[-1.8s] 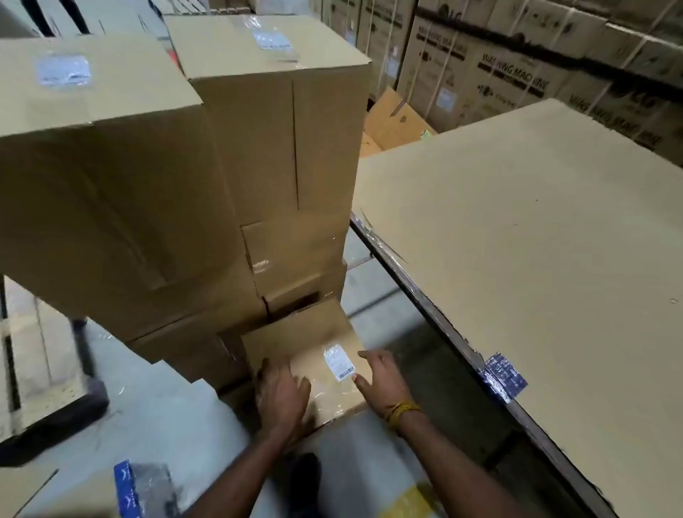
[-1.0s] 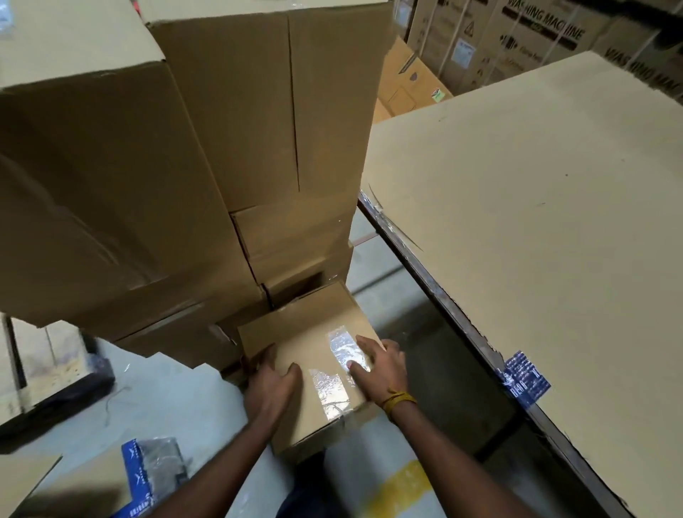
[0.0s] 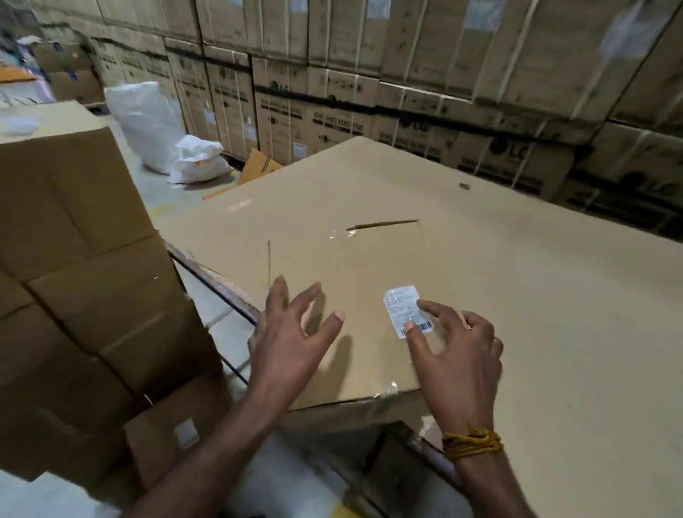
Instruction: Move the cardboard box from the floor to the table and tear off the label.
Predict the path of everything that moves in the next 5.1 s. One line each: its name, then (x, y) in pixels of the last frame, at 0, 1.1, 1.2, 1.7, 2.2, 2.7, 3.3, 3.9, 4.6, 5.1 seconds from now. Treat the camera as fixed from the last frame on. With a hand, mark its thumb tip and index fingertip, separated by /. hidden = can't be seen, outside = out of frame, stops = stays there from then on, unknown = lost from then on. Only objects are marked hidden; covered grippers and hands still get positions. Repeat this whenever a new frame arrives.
small cardboard box: (352, 318) (474, 306) stops
white barcode label: (407, 311) (527, 297) stops
left hand: (342, 312)/(322, 280) (486, 257)/(489, 243) stops
right hand: (410, 326)/(419, 303) (534, 280)/(535, 272) (527, 281)/(527, 275) (527, 279)/(520, 271) (528, 278)/(519, 272) (529, 278)/(518, 270) (529, 278)/(522, 273) (527, 279)/(528, 270) (526, 278)/(530, 273) (528, 277)/(524, 273)

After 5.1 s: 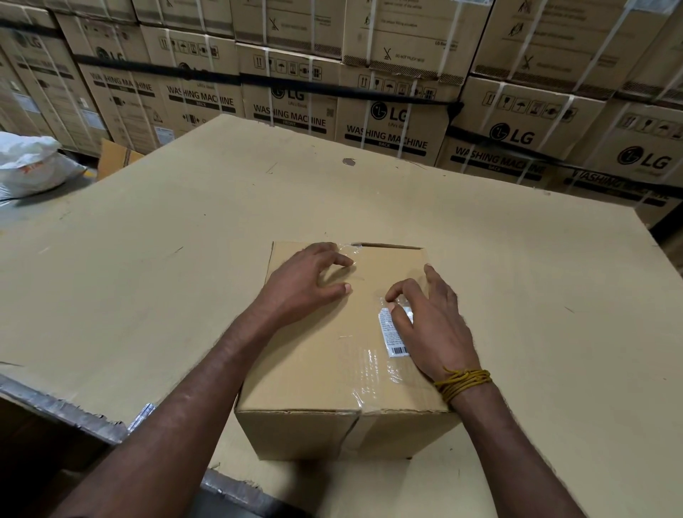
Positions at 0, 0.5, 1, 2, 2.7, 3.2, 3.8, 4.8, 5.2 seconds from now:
right hand: (396, 301)/(392, 295) (398, 301)/(386, 296) (396, 300)/(384, 291) (394, 303)/(396, 294) (392, 304)/(406, 298) (393, 305)/(408, 301) (392, 305)/(405, 303) (396, 302)/(384, 291) (395, 302)/(383, 297)

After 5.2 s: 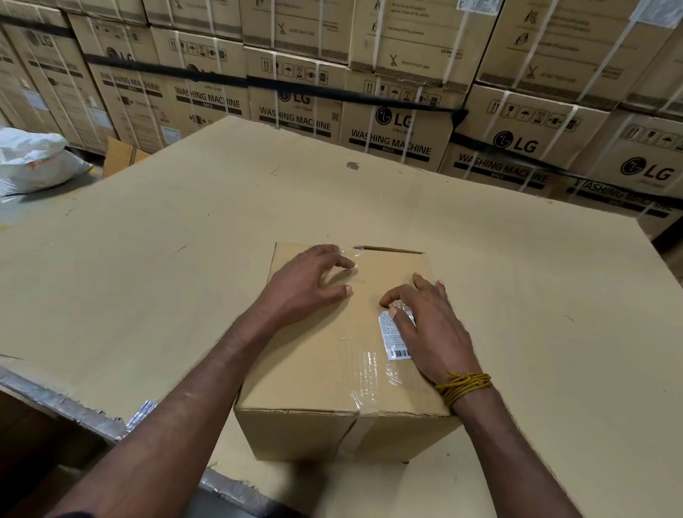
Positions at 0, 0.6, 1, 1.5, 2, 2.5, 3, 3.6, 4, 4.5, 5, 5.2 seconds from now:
white barcode label: (395, 334) (395, 334) (401, 333) (400, 334) (404, 330) (405, 329) (405, 329) (410, 328) (412, 327) (390, 298) (349, 243) (348, 244)
left hand: (349, 287)/(352, 263) (349, 285)/(353, 262) (349, 286)/(352, 263) (350, 286)/(352, 263) (349, 286)/(352, 265) (348, 287)/(352, 266) (351, 288)/(353, 267) (349, 284)/(353, 266) (349, 285)/(353, 267) (376, 283)/(380, 291) (350, 239)/(353, 242) (349, 239)/(352, 243)
right hand: (396, 305)/(384, 300) (395, 305)/(395, 294) (397, 302)/(395, 299) (400, 296)/(400, 299) (391, 300)/(401, 287) (409, 333)/(428, 285) (409, 335)/(424, 285) (413, 337)/(406, 337) (415, 338)/(412, 339) (393, 303)/(412, 271) (370, 389)/(394, 324) (362, 377)/(389, 318)

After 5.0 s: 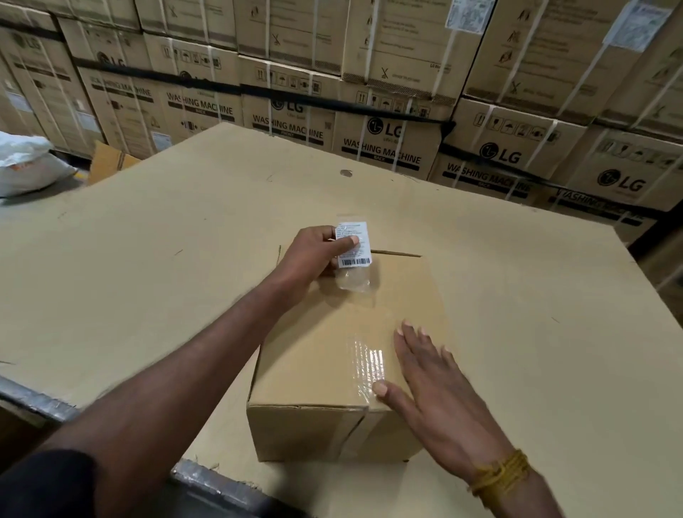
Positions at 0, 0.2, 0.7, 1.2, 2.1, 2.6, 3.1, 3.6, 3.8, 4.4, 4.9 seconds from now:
right hand: (379, 382)/(397, 321) (371, 370)/(393, 316) (357, 338)/(387, 299) (359, 321)/(391, 289) (353, 322)/(385, 288) (354, 332)/(388, 293) (350, 324)/(381, 288) (367, 330)/(398, 291) (359, 358)/(388, 307) (363, 365)/(380, 314) (361, 363)/(379, 314)

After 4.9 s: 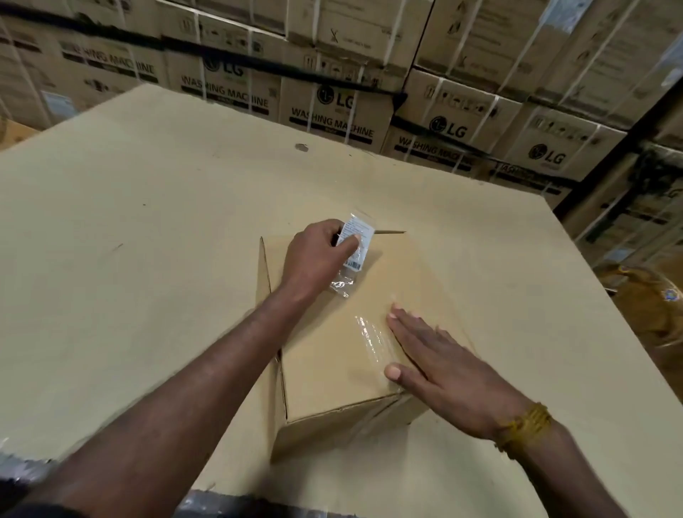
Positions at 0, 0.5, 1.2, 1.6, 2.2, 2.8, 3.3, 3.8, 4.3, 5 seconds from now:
small cardboard box: (350, 337) (350, 337) (350, 337) (350, 337) (350, 337) (350, 337) (350, 337) (350, 337) (357, 339) (412, 333)
white barcode label: (355, 244) (354, 243) (356, 242) (357, 244) (359, 244) (360, 245) (360, 244) (359, 243) (357, 242) (412, 306)
left hand: (355, 235)/(354, 242) (354, 236)/(357, 241) (355, 236)/(357, 242) (356, 236)/(358, 242) (356, 237)/(357, 242) (358, 238)/(357, 245) (357, 238)/(356, 246) (356, 236)/(354, 245) (358, 237)/(357, 247) (414, 296)/(420, 297)
right hand: (392, 368)/(387, 307) (365, 337)/(377, 288) (365, 338)/(377, 291) (361, 331)/(368, 285) (387, 370)/(392, 309) (396, 335)/(412, 290) (391, 343)/(389, 290) (395, 304)/(400, 269) (412, 296)/(431, 268) (473, 393)/(477, 330)

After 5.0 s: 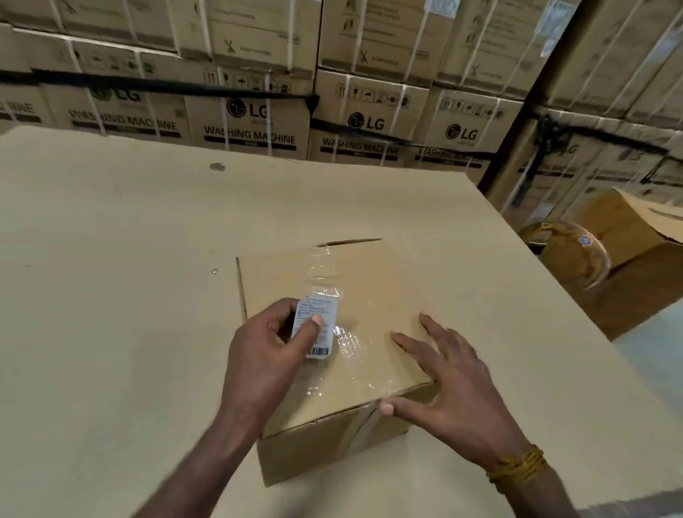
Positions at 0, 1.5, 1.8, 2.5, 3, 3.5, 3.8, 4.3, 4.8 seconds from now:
small cardboard box: (331, 350) (474, 174) (468, 176) (468, 176) (468, 176) (468, 176) (468, 176) hidden hidden
white barcode label: (315, 327) (481, 136) (482, 167) (500, 327) (513, 446) outside outside outside outside
left hand: (316, 316)/(322, 315) (489, 136)/(488, 136) (494, 162)/(494, 162) (512, 325)/(503, 330) (520, 460)/(510, 436) outside outside outside outside
right hand: (387, 407)/(391, 333) (489, 160)/(492, 148) (512, 168)/(505, 168) (515, 326)/(515, 330) (531, 480)/(535, 462) outside outside outside outside

